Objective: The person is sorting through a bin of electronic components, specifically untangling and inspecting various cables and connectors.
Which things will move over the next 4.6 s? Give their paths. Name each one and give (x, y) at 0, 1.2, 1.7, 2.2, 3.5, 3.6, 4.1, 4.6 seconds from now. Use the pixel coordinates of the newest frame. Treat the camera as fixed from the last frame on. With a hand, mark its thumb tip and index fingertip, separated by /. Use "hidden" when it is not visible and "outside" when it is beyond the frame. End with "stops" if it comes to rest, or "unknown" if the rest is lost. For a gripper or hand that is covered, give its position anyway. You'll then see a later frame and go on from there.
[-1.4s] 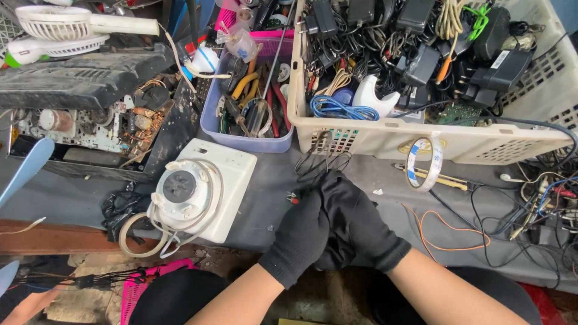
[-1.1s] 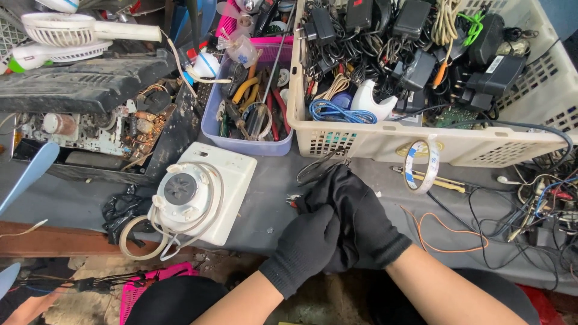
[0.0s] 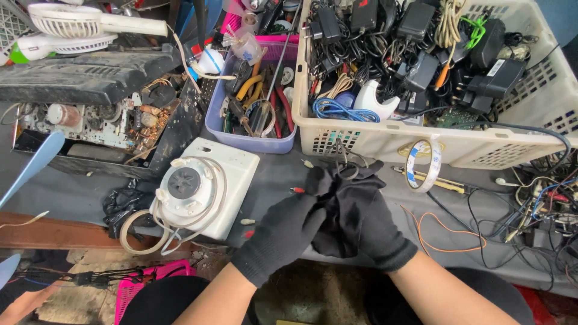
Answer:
black cloth: (338, 209) (333, 207) (331, 210) (335, 205) (325, 219) (326, 220) (335, 216) (334, 213)
thin cable with red and white plugs: (336, 173) (325, 174) (326, 173) (327, 172) (320, 174) (320, 175) stops
left hand: (322, 211)/(313, 214) (313, 192)/(313, 198) (319, 204)/(312, 189) (316, 200)/(314, 187) (311, 199)/(300, 207) (311, 199)/(302, 207) (319, 203)/(311, 212) (318, 193)/(321, 204)
right hand: (349, 175)/(339, 173) (346, 169)/(338, 165) (344, 178)/(337, 174) (345, 170)/(339, 165) (339, 185)/(336, 175) (338, 185)/(335, 175) (340, 181)/(338, 170) (333, 186)/(332, 173)

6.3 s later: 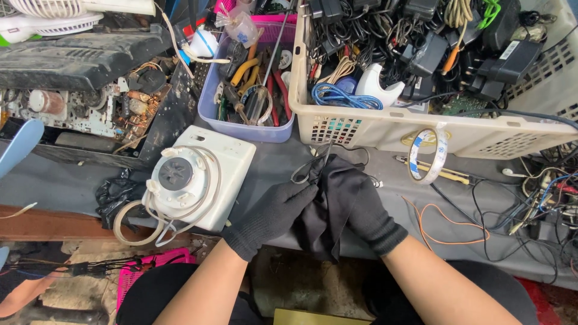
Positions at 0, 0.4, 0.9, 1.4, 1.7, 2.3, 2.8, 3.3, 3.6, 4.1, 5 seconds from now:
thin cable with red and white plugs: (321, 168) (322, 179) (327, 182) (330, 193) (327, 191) (330, 190) (363, 180) (315, 191) (310, 193) (318, 196) (312, 183)
left hand: (312, 186)/(312, 206) (320, 195)/(325, 207) (327, 196)/(328, 208) (330, 210)/(313, 233) (316, 207)/(308, 221) (332, 200)/(320, 217) (309, 194)/(296, 215) (323, 200)/(297, 228) (315, 198)/(298, 222) (324, 207)/(308, 237) (315, 191)/(311, 215)

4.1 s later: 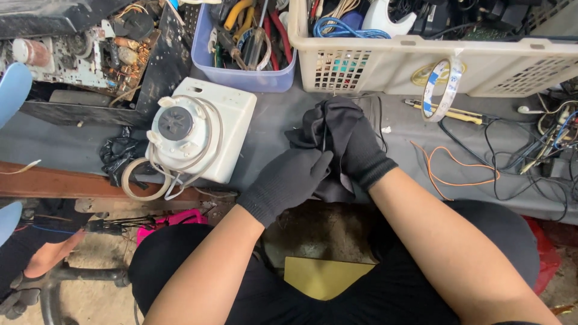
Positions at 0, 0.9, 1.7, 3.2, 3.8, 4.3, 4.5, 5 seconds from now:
black cloth: hidden hidden (327, 143) (322, 137) (316, 142) (326, 149) (326, 148) (319, 154)
thin cable with red and white plugs: (324, 140) (318, 129) (313, 143) (319, 137) (326, 144) (319, 131) (321, 134) (305, 131)
left hand: (331, 150)/(316, 181) (321, 136)/(317, 162) (319, 150)/(308, 174) (330, 142)/(325, 172) (331, 182)/(320, 191) (322, 131)/(316, 165) (321, 137)/(314, 170) (305, 150)/(302, 147)

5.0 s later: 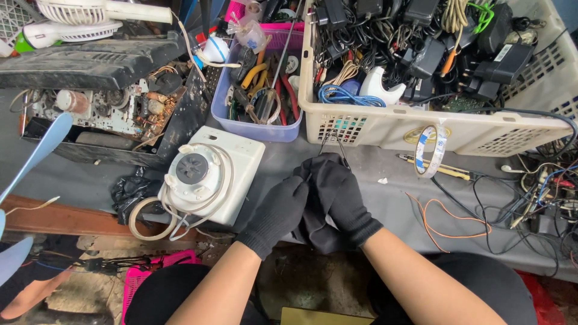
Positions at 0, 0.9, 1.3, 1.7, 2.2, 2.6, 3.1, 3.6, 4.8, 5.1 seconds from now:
black cloth: (319, 199) (322, 201) (318, 192) (317, 197) (318, 185) (318, 190) (326, 184) (331, 186) (332, 192) (330, 197)
thin cable with red and white plugs: (307, 177) (311, 182) (325, 201) (309, 197) (324, 196) (335, 213) (326, 192) (331, 203) (326, 204) (320, 188)
left hand: (307, 195)/(304, 193) (318, 186)/(314, 187) (322, 207)/(323, 205) (311, 205)/(307, 213) (328, 201)/(318, 226) (342, 251)/(318, 258) (321, 221)/(322, 226) (323, 224)/(316, 238) (314, 232)/(320, 230) (312, 201)/(319, 200)
right hand: (319, 175)/(322, 170) (309, 173)/(310, 171) (314, 168)/(317, 163) (317, 169)/(319, 154) (315, 173)/(320, 171) (336, 151)/(325, 149) (321, 168)/(330, 149) (324, 152)/(319, 153) (331, 165)/(319, 166) (334, 167)/(340, 155)

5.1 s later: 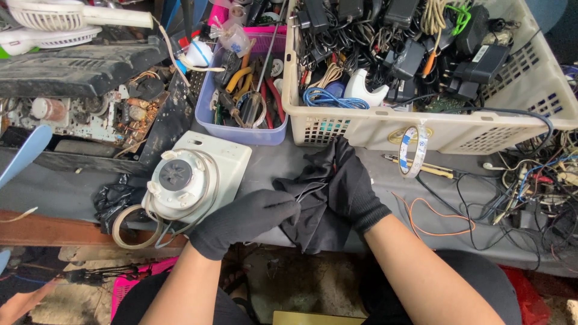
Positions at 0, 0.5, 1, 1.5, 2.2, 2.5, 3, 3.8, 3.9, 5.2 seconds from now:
black cloth: (321, 199) (343, 192) (342, 206) (340, 212) stops
thin cable with red and white plugs: (309, 190) (282, 145) (240, 201) (342, 126) (361, 115) (307, 86) (328, 61) (295, 89) (288, 86) (310, 155)
left hand: (300, 204)/(308, 202) (287, 156)/(287, 178) (295, 113)/(293, 112) (352, 120)/(309, 127) (259, 137)/(243, 154) outside/(243, 31) (258, 29)/(246, 35) (270, 163)/(245, 166) (274, 182)/(254, 183) (261, 119)/(256, 115)
right hand: (323, 168)/(328, 156) (333, 200)/(334, 175) (340, 199)/(352, 191) (363, 187)/(380, 131) (390, 132)/(376, 136) (326, 163)/(309, 169) (324, 166)/(304, 165) (326, 156)/(311, 161) (324, 156)/(309, 160) (336, 162)/(327, 184)

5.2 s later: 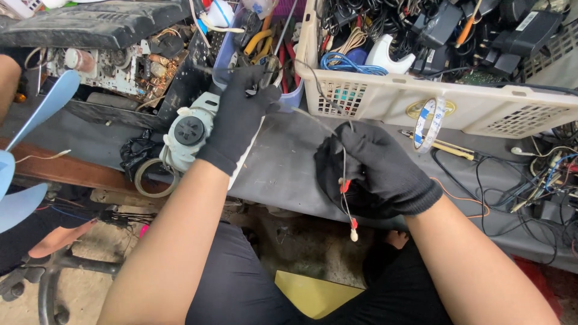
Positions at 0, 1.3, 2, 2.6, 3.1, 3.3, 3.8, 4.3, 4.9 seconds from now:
thin cable with red and white plugs: (316, 122) (324, 61) (306, 138) (327, 129) (329, 121) (329, 131) (336, 124) (343, 129) (338, 122)
left hand: (272, 82)/(268, 78) (273, 83)/(264, 40) (295, 140)/(306, 127) (303, 137)/(307, 127) (323, 144)/(320, 143) (327, 160)/(326, 157) (332, 151)/(331, 151) (340, 165)/(340, 152) (321, 143)/(323, 146)
right hand: (338, 129)/(327, 151) (344, 114)/(324, 135) (321, 155)/(309, 159) (333, 137)/(322, 146) (332, 118)/(323, 121) (326, 120)/(318, 125) (329, 120)/(322, 116) (342, 130)/(343, 132) (359, 100)/(346, 117)

